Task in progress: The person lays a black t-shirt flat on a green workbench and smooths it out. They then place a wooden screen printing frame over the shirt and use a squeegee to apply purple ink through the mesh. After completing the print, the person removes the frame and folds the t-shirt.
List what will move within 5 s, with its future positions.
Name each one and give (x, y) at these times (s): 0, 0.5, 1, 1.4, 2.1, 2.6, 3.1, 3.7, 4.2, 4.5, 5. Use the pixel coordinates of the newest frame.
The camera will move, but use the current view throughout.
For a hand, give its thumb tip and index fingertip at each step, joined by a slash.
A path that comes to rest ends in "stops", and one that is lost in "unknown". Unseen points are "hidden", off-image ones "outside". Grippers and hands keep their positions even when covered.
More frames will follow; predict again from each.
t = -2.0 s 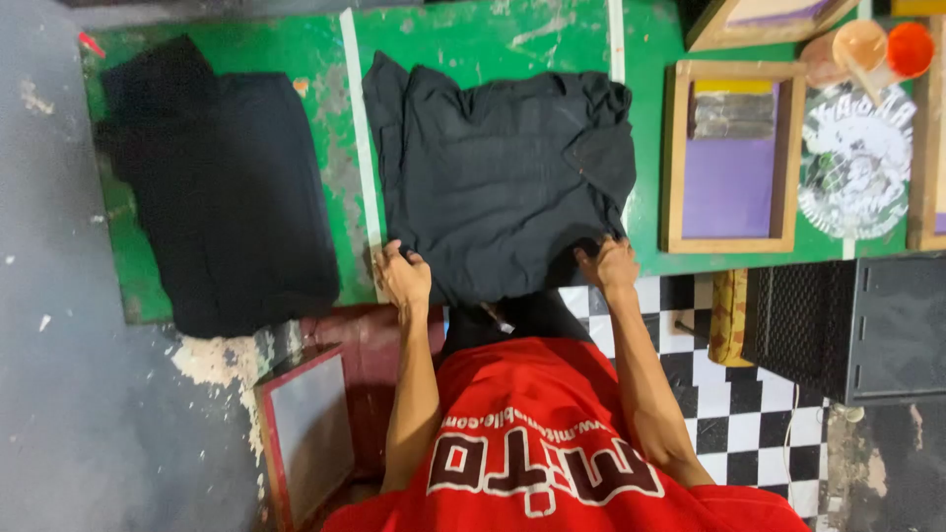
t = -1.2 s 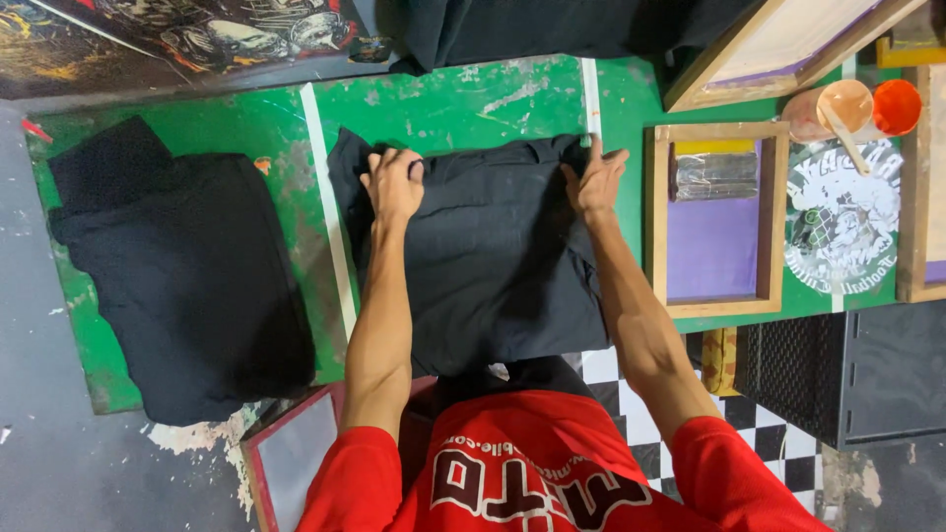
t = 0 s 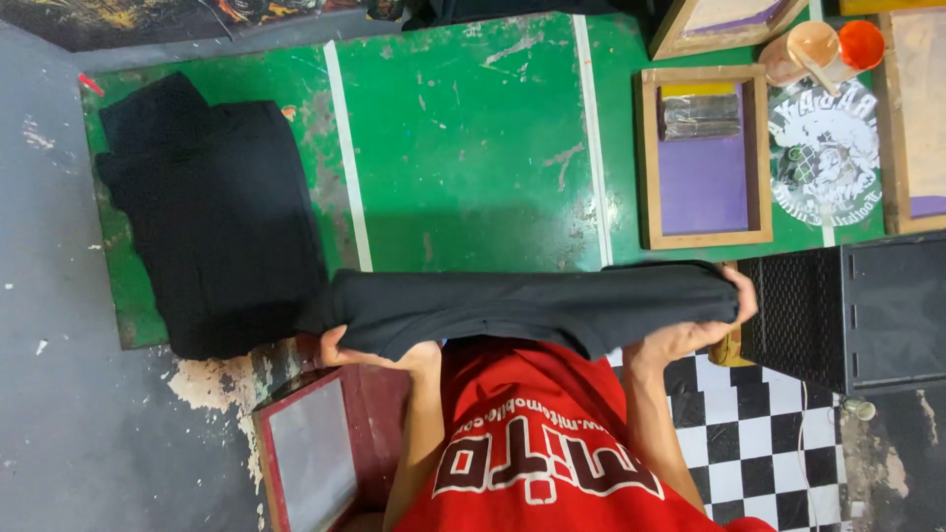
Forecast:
black t-shirt: (525, 310) (508, 187) (495, 183) (500, 179) (502, 195) (491, 187) (469, 184) (439, 166) (432, 154) (432, 166) (457, 160)
left hand: (380, 319)/(345, 319) (422, 137)/(389, 97) (416, 295)/(403, 301) (400, 276)/(392, 286) (419, 310)/(415, 312) (408, 324)/(388, 324) (410, 210)/(398, 199) (344, 107)/(324, 93) (374, 213)/(360, 216) (370, 246)/(359, 253) (400, 254)/(400, 258)
right hand: (695, 278)/(724, 272) (603, 132)/(640, 102) (595, 280)/(612, 284) (643, 235)/(649, 240) (616, 279)/(630, 282) (619, 277)/(634, 274) (454, 109)/(476, 82) (454, 81)/(478, 43) (355, 68)/(357, 62) (358, 70)/(353, 57) (389, 29)/(396, 41)

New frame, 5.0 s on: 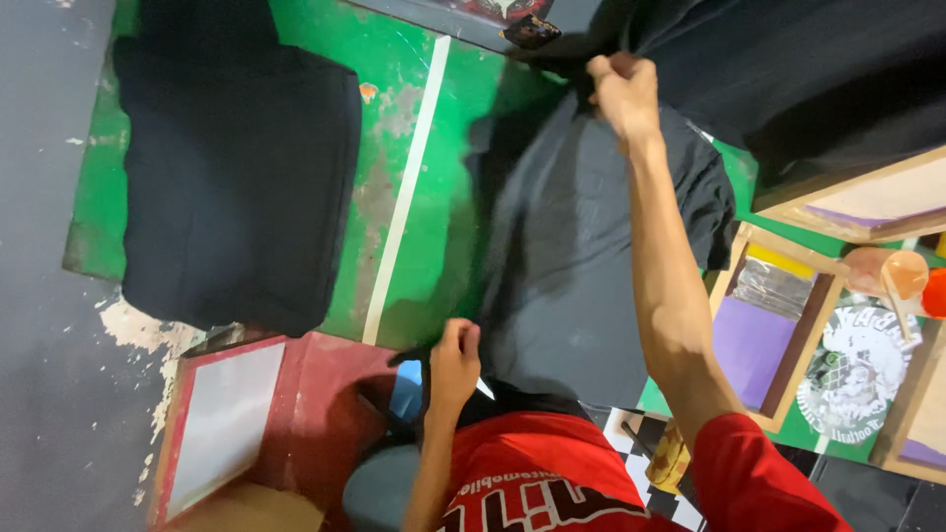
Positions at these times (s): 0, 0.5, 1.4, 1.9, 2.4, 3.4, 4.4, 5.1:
black t-shirt: (588, 259) (581, 258) (588, 238) (601, 213) (571, 216) (585, 228) (610, 239) (600, 243)
left hand: (466, 322)/(462, 322) (470, 350)/(461, 335) unknown
right hand: (591, 60)/(587, 74) (582, 250)/(593, 244) (583, 341)/(633, 310) (524, 194)/(539, 194) (492, 106)/(500, 115) (579, 353)/(634, 325) (622, 387)/(631, 387) (617, 379)/(610, 381)

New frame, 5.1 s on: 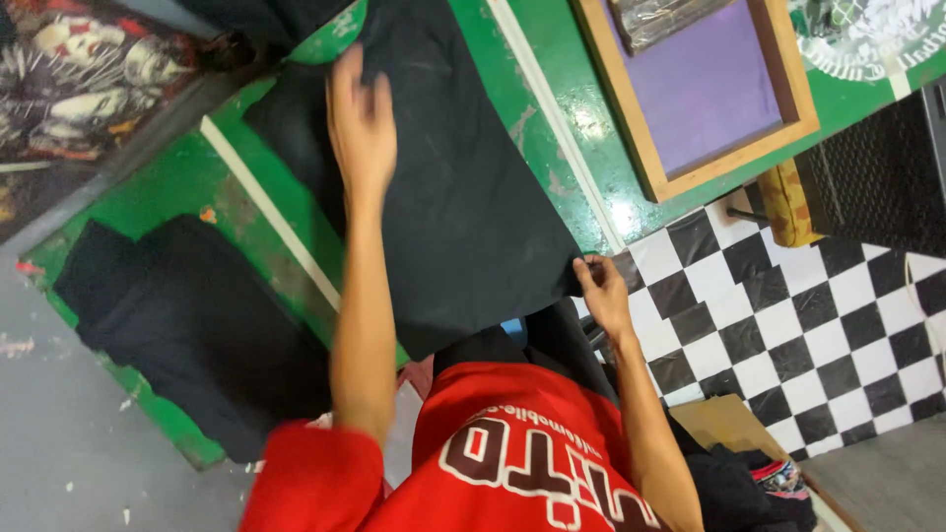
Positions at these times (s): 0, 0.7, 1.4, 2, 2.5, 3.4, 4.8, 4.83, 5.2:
black t-shirt: (432, 185) (428, 170) (431, 169) (440, 188) (443, 182) (433, 171) (428, 192) (426, 193) (404, 183)
left hand: (384, 87)/(364, 61) (400, 333)/(382, 334) (359, 137)/(340, 115) (418, 246)/(388, 221) (395, 208)/(369, 184) (409, 318)/(399, 323) (403, 205)/(383, 179) (414, 228)/(393, 201) (523, 281)/(516, 266)
right hand: (580, 262)/(583, 265) (568, 269)/(578, 262) (415, 119)/(420, 80) (465, 227)/(462, 186) (484, 172)/(498, 135) (570, 254)/(583, 251) (454, 196)/(450, 158) (467, 218)/(462, 180) (612, 281)/(614, 249)

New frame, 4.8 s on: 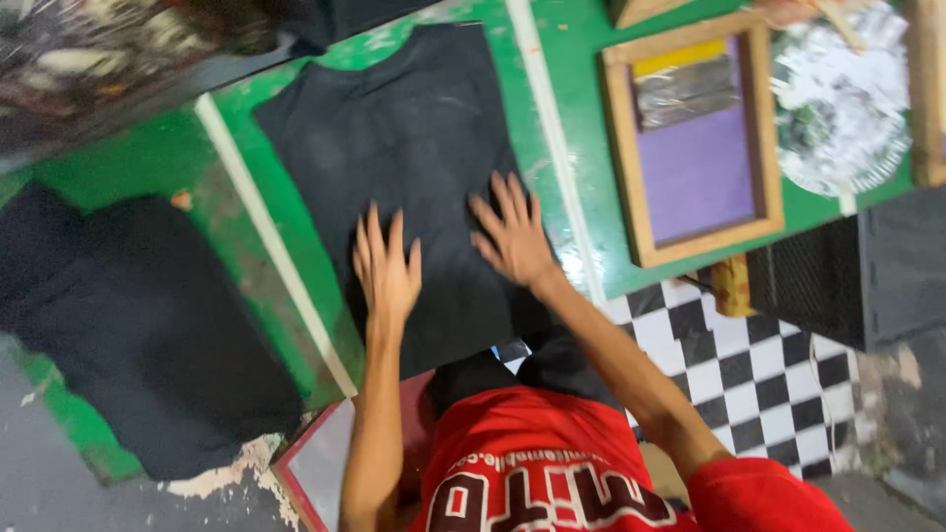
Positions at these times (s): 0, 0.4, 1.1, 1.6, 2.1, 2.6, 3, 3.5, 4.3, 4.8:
black t-shirt: (421, 204) (401, 191) stops
small wooden screen frame with purple mesh: (692, 140) (692, 140) (712, 141) (687, 150) (604, 178) (399, 195) (400, 187) (397, 184) stops
squeegee with yellow blade: (684, 83) (684, 83) (684, 83) (684, 83) (597, 120) (378, 141) (377, 137) stops
left hand: (417, 242)/(398, 212) (526, 309)/(520, 293) (681, 162)/(677, 148) (647, 168)/(620, 154) (547, 201)/(526, 192) (337, 223)/(326, 209) (340, 214)/(326, 206) (341, 212)/(325, 207) (340, 211)/(323, 205) (385, 175)/(384, 109)
right hand: (473, 238)/(473, 198) (615, 318)/(619, 286) (798, 144)/(803, 121) (755, 145)/(773, 103) (677, 179)/(694, 141) (470, 187)/(479, 151) (464, 180)/(473, 152) (461, 179)/(471, 146) (457, 179)/(470, 140) (459, 176)/(457, 141)

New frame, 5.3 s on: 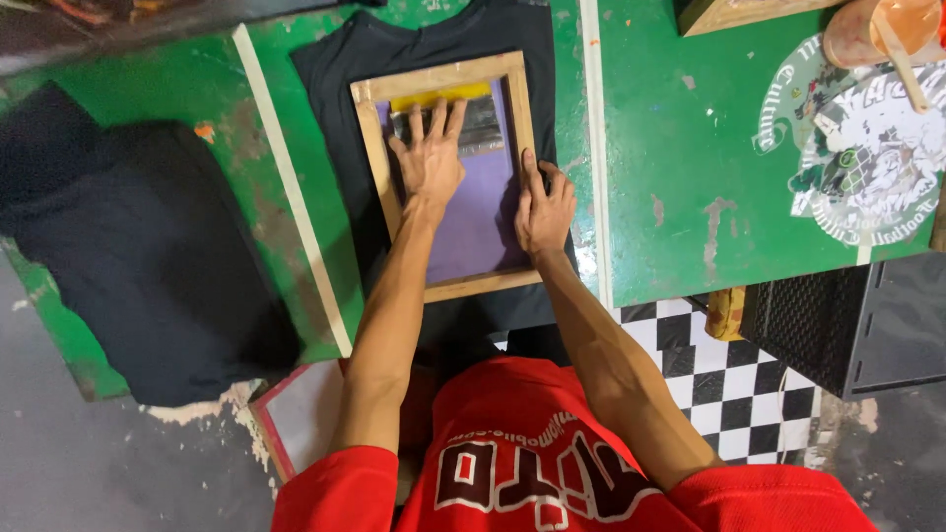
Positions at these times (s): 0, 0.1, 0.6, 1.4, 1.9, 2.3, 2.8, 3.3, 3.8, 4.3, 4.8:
squeegee with yellow blade: (446, 121) (449, 126) (458, 224) (464, 251) (453, 138) (444, 134) (452, 181) (453, 233) (444, 136) (459, 274) (443, 122)
left hand: (449, 159)/(461, 99) (449, 171)/(462, 111) (454, 253)/(471, 198) (462, 275)/(477, 226) (449, 180)/(465, 118) (443, 170)/(459, 110) (452, 216)/(465, 162) (452, 261)/(467, 208) (449, 181)/(459, 115) (457, 302)/(471, 251) (442, 159)/(458, 99)

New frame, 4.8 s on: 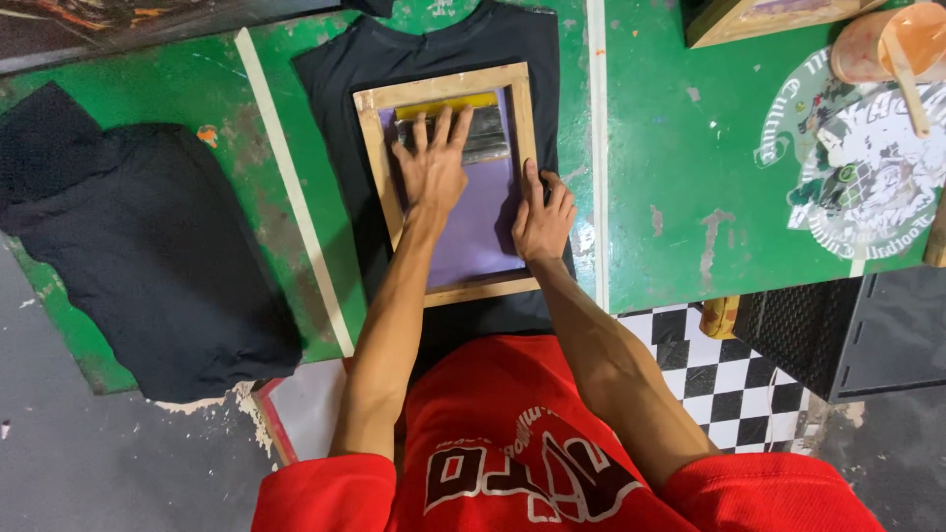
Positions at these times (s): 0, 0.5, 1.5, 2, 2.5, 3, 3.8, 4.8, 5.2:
small wooden screen frame with purple mesh: (457, 185) (456, 186) (464, 189) (475, 211) (489, 240) (493, 245) (492, 245) (484, 199) (473, 196)
squeegee with yellow blade: (451, 130) (467, 265) (475, 148) stops
left hand: (449, 166)/(466, 107) (464, 291)/(477, 240) (452, 300)/(431, 261) (436, 313)/(431, 292) (438, 338)/(435, 312) (439, 344)/(436, 317) (439, 342)/(437, 316) (472, 215)/(472, 173) (470, 183)/(481, 126)
right hand: (527, 203)/(533, 162) (526, 203)/(533, 165) (519, 300)/(529, 257) (543, 299)/(545, 274) (555, 315)/(561, 285) (559, 317)/(563, 286) (557, 317)/(563, 287) (538, 240)/(553, 206) (540, 233)/(542, 207)

